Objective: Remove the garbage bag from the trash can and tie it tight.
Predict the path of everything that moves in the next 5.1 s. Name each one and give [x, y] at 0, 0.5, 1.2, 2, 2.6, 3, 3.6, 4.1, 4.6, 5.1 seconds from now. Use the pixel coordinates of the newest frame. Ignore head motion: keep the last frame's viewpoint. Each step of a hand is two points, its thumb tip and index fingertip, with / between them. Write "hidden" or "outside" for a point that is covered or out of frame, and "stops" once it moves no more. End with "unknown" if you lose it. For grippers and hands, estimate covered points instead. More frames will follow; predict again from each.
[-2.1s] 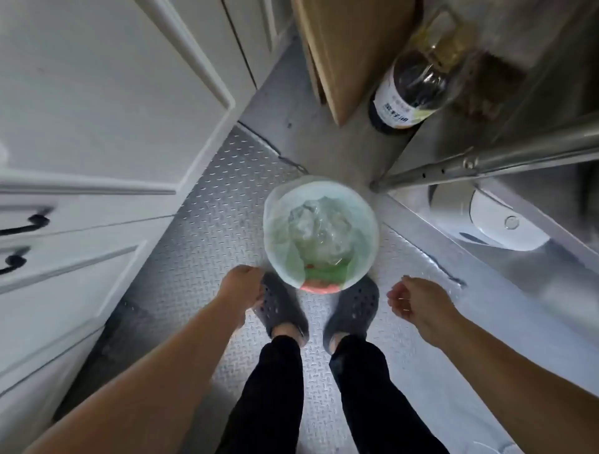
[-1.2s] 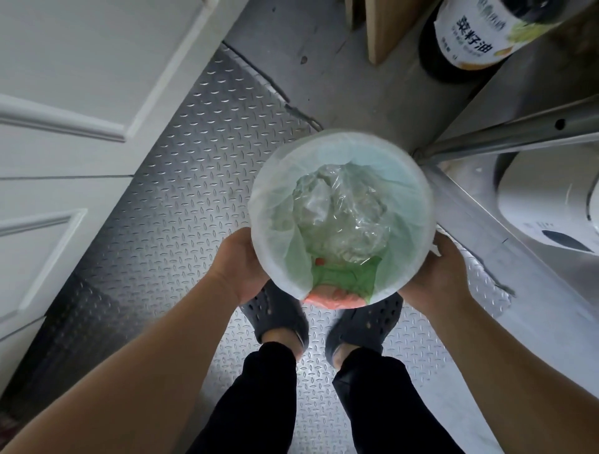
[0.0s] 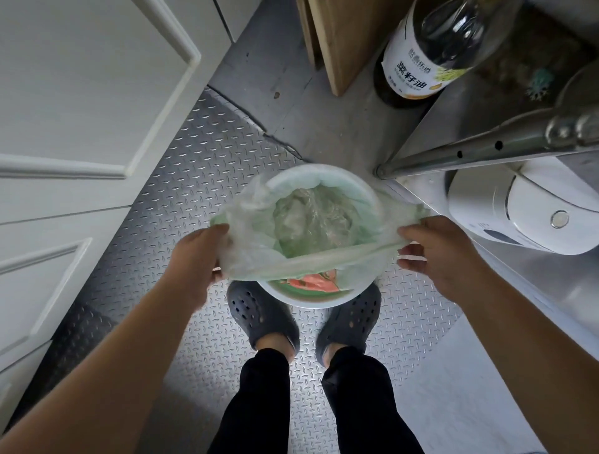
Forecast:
translucent plastic garbage bag: [316, 236] [312, 222] [310, 230] [308, 226] [288, 225] [291, 220] [305, 223] [309, 239] [315, 253] [321, 214]
left hand: [224, 231]/[229, 236] [240, 190]/[230, 195] [173, 202]/[182, 212] [247, 249]/[256, 215] [227, 181]/[242, 184] [251, 170]/[265, 177] [293, 180]/[298, 205] [300, 167]/[300, 186] [353, 196]/[342, 175] [335, 236]/[298, 157]
right hand: [397, 231]/[398, 230] [385, 208]/[390, 204] [443, 220]/[453, 217] [355, 249]/[380, 169] [353, 174]/[334, 205] [338, 169]/[313, 189] [313, 184]/[312, 188] [300, 220]/[290, 212] unknown

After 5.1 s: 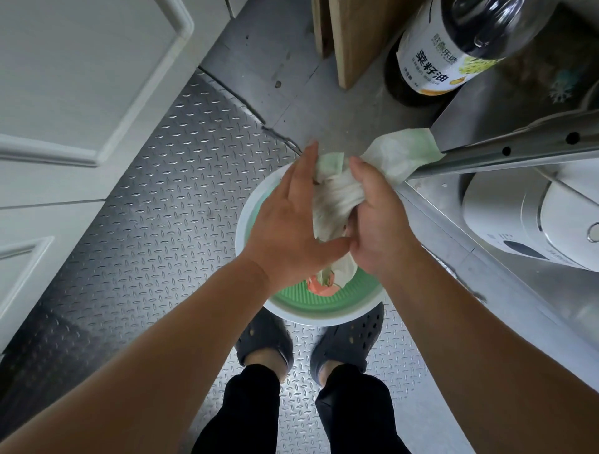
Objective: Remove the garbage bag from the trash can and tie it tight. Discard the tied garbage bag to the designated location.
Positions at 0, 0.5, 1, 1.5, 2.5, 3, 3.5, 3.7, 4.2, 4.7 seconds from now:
translucent plastic garbage bag: [337, 215] [339, 239] [335, 240] [315, 234] [320, 226] [306, 229] [341, 337] hidden hidden hidden
left hand: [350, 244]/[309, 147] [318, 213]/[331, 207] [319, 210]/[327, 204] [328, 188]/[335, 196] [251, 179]/[259, 185] [287, 197]/[294, 204] outside unknown
right hand: [336, 164]/[317, 179] [354, 173]/[338, 182] [342, 227]/[337, 213] [336, 214]/[338, 207] [391, 218]/[383, 228] [311, 227]/[306, 235] [397, 401]/[414, 430] unknown

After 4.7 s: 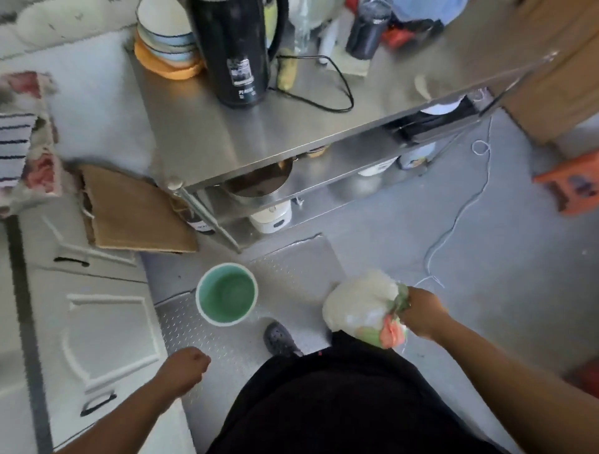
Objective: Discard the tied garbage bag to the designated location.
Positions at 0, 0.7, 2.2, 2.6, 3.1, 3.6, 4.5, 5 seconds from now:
translucent plastic garbage bag: [363, 309] [547, 372] outside outside outside outside [475, 76] [430, 90]
left hand: [202, 367]/[201, 377] [416, 284]/[410, 293] [539, 114]/[537, 118] [569, 104]/[572, 103] [577, 48]/[587, 43] [538, 41]/[548, 35] [503, 100]/[505, 104] [470, 110]/[471, 116]
right hand: [405, 312]/[399, 313] [580, 409]/[576, 404] outside outside outside outside [479, 70]/[475, 73] [436, 86]/[433, 87]

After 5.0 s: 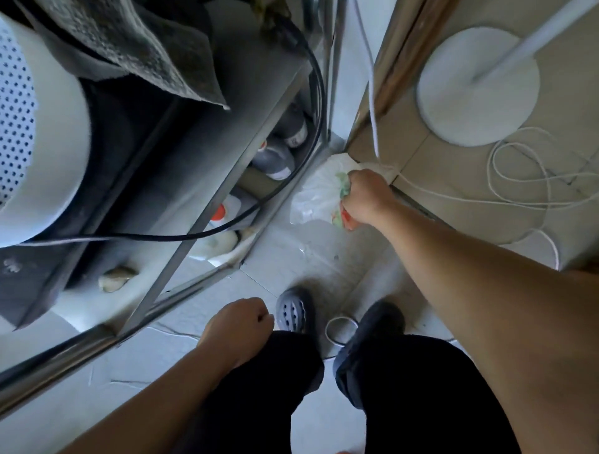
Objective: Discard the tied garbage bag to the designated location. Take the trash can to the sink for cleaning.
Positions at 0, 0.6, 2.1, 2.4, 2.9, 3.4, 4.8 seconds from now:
translucent plastic garbage bag: [325, 193] [324, 183] [303, 217] [303, 217] hidden hidden hidden
right hand: [355, 204]/[350, 197] [344, 190]/[356, 173] unknown

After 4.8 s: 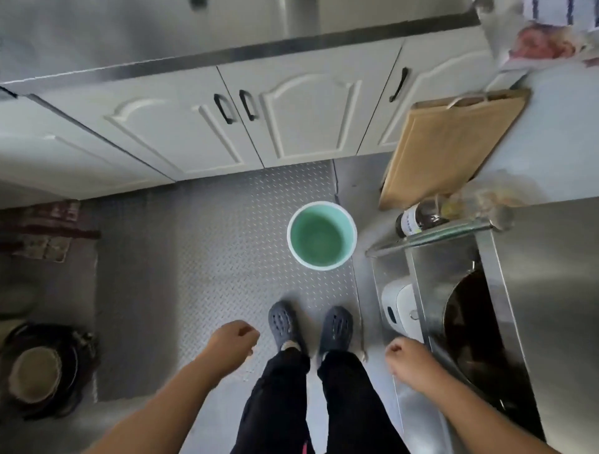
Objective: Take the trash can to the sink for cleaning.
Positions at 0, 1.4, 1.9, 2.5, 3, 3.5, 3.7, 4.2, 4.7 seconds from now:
green trash can with white rim: [321, 235] [270, 284] [190, 412] outside outside outside outside outside outside
left hand: [254, 336]/[257, 344] [239, 302]/[241, 313] outside outside outside outside outside outside outside
right hand: [389, 356]/[387, 364] [343, 336]/[343, 341] [363, 371]/[366, 377] outside outside outside outside outside outside

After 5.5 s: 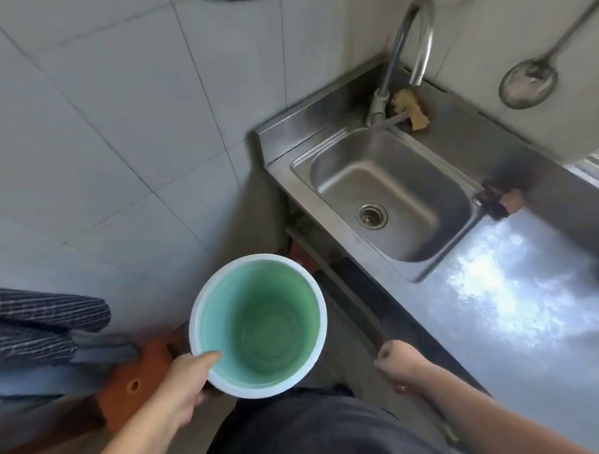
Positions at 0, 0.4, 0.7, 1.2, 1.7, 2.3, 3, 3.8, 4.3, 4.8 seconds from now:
green trash can with white rim: [258, 325] [283, 223] [329, 209] [417, 164] [403, 163] [375, 165] stops
metal faucet lever: [393, 121] [393, 121] [393, 121] [393, 121] [393, 121] [393, 121] [393, 121] [385, 135] stops
left hand: [222, 355]/[224, 355] [234, 218]/[238, 224] [283, 179]/[283, 194] [359, 150]/[357, 155] [369, 148]/[360, 158] [345, 156]/[342, 162] [339, 133]/[339, 153] stops
right hand: [381, 366]/[388, 375] [345, 337]/[350, 348] unknown

